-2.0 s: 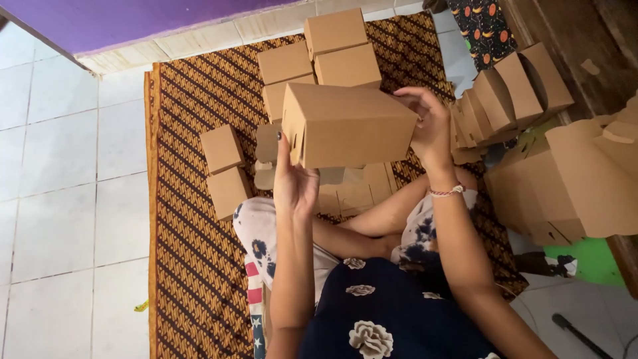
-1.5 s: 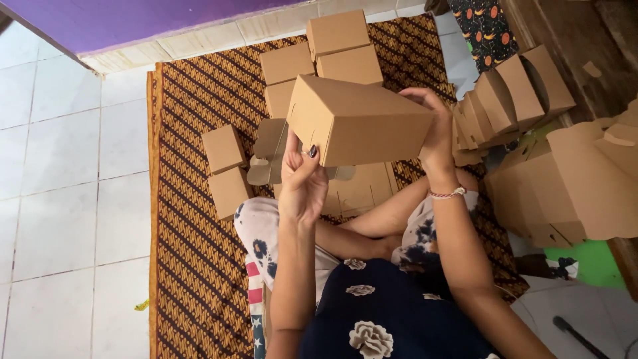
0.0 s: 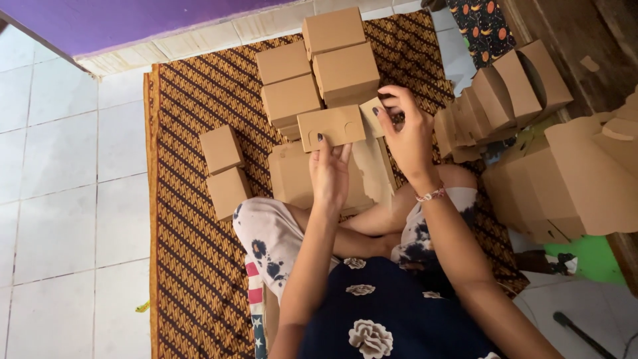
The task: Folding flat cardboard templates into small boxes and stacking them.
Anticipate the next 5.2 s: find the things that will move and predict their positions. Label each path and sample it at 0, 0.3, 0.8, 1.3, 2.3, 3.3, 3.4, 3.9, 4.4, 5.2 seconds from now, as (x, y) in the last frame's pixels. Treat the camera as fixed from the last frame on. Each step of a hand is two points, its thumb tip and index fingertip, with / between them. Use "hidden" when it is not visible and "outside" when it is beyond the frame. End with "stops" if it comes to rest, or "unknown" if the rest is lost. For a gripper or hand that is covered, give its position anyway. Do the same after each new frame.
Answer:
brown cardboard box with scalloped lid: (341, 137) (339, 137) (338, 134) (332, 136) (340, 150) (337, 139) (337, 139) (335, 137) stops
left hand: (321, 141)/(329, 133) (313, 141)/(320, 130) (316, 133)/(322, 122) (321, 133)/(324, 143) (369, 149)/(351, 139) (347, 147)/(346, 138) (346, 146)/(344, 134) (343, 144)/(339, 128) (341, 143)/(341, 133) (342, 143)/(343, 139)
right hand: (380, 106)/(383, 92) (378, 114)/(375, 107) (353, 133)/(359, 136) (354, 127)/(356, 128) (353, 126)/(357, 130) (357, 128)/(363, 132) stops

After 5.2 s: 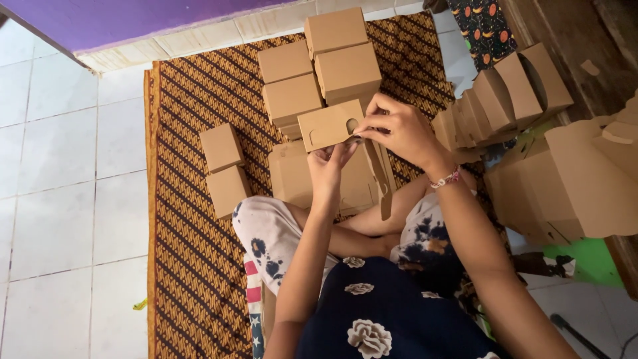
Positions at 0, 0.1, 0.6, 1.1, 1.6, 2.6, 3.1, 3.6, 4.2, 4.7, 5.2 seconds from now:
brown cardboard box with scalloped lid: (335, 132) (335, 132) (336, 131) (332, 129) (330, 130) (320, 129) (301, 137) (306, 145) (317, 163) (325, 168) (351, 168)
left hand: (344, 142)/(345, 139) (344, 143)/(345, 139) (343, 141)/(342, 145) (349, 141)/(345, 133) (349, 145)/(338, 134) (341, 139)/(334, 132) (317, 139)/(320, 136) (313, 141)/(310, 135) (315, 155)/(314, 152) (312, 164)/(312, 161) (360, 162)/(375, 176)
right hand: (360, 131)/(366, 133) (360, 131)/(367, 133) (360, 130)/(364, 130) (358, 127)/(357, 103) (354, 128)/(354, 94) (352, 121)/(350, 98) (360, 154)/(356, 128) (363, 162)/(367, 161) (366, 158)/(373, 163) (358, 151)/(363, 157) (366, 149)/(372, 152)

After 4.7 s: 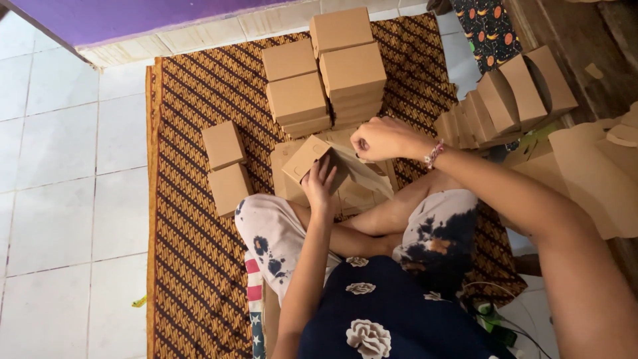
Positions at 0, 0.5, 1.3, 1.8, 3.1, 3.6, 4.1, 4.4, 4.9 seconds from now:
brown cardboard box with scalloped lid: (329, 167) (355, 167) (351, 172) (337, 179) (338, 175) (334, 169) (332, 167) (330, 162) (329, 156)
left hand: (316, 162)/(316, 160) (364, 161)/(378, 175) (381, 166)/(389, 173) (365, 156)/(369, 156) (366, 156)/(361, 146) (359, 148)/(363, 142) (361, 147)/(360, 142) (360, 147)/(353, 141) (358, 151)/(352, 143)
right hand: (363, 150)/(368, 156) (371, 148)/(377, 152) (367, 143)/(377, 147) (370, 141)/(362, 145) (368, 143)/(361, 148) (365, 137)/(376, 138) (369, 132)/(371, 137) (371, 142)/(380, 143) (372, 150)/(379, 147)

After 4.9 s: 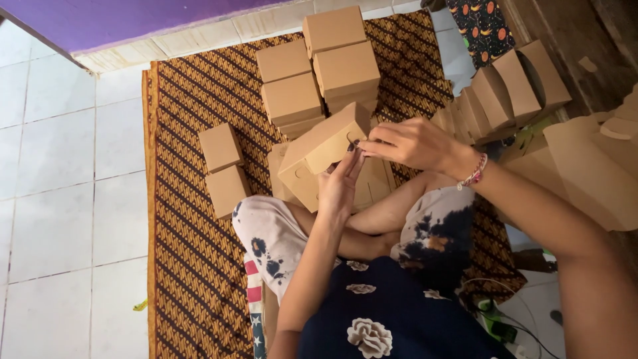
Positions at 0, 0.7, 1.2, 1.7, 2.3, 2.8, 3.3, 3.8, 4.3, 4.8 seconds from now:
brown cardboard box with scalloped lid: (324, 157) (323, 157) (329, 155) (345, 148) (356, 148) (358, 151) (356, 153) (364, 162) (365, 156) (359, 145)
left hand: (353, 151)/(347, 143) (357, 153)/(350, 143) (359, 153)/(352, 142) (320, 154)/(322, 143) (310, 156)/(309, 148) (309, 157)/(307, 148) (303, 157)/(301, 147) (307, 155)/(327, 144) (353, 143)/(350, 144) (347, 140)/(344, 136)
right hand: (367, 150)/(374, 146) (366, 145)/(373, 146) (370, 144)/(370, 124) (470, 68)/(474, 60) (414, 112)/(411, 89) (411, 111)/(410, 103) (418, 110)/(416, 105) (396, 115)/(396, 113) (377, 136)/(377, 137) (372, 134)/(375, 133)

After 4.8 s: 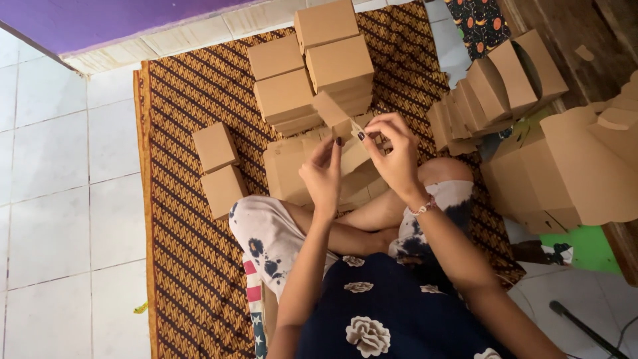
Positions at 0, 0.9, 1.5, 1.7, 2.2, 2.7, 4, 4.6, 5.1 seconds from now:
brown cardboard box with scalloped lid: (351, 145) (331, 151) (333, 148) (328, 148) (330, 150) (338, 150) (356, 171) (345, 147) (343, 148)
left hand: (339, 141)/(336, 136) (352, 152)/(347, 141) (351, 153)/(338, 139) (351, 154)/(338, 140) (351, 154)/(337, 139) (358, 161)/(343, 139) (313, 172)/(315, 146) (296, 178)/(285, 156) (297, 181)/(301, 162)
right hand: (364, 133)/(367, 132) (364, 139)/(366, 136) (359, 142)/(361, 142) (357, 144)/(359, 143) (358, 142)/(360, 142) (358, 146)/(353, 145) (401, 134)/(406, 124) (417, 135)/(412, 98) (412, 143)/(407, 101)

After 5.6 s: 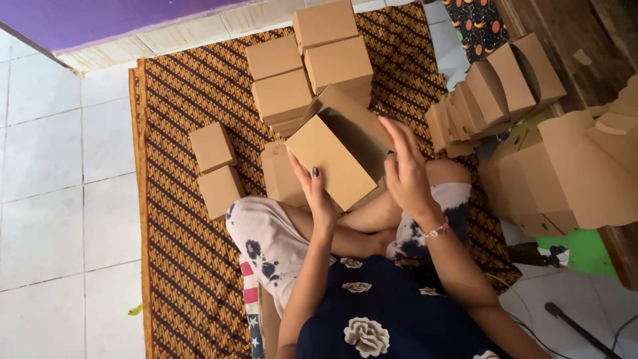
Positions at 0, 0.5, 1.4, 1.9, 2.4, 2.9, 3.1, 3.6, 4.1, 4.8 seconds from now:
brown cardboard box with scalloped lid: (339, 152) (330, 152) (318, 158) (318, 159) (323, 159) (311, 159) (306, 155) (317, 158) (324, 163) (316, 160)
left hand: (314, 170)/(286, 151) (306, 167)/(282, 152) (302, 168)/(276, 157) (310, 174)/(281, 167) (248, 170)/(255, 143) (281, 174)/(262, 145) (277, 176)/(255, 147) (292, 181)/(270, 151) (304, 187)/(275, 157) (254, 201)/(234, 196)
right hand: (394, 153)/(378, 115) (381, 164)/(360, 134) (369, 179)/(341, 154) (354, 196)/(339, 154) (356, 189)/(341, 160) (344, 187)/(331, 176) (337, 198)/(351, 149) (336, 206)/(363, 155) (353, 192)/(353, 177) (332, 173)/(345, 180)

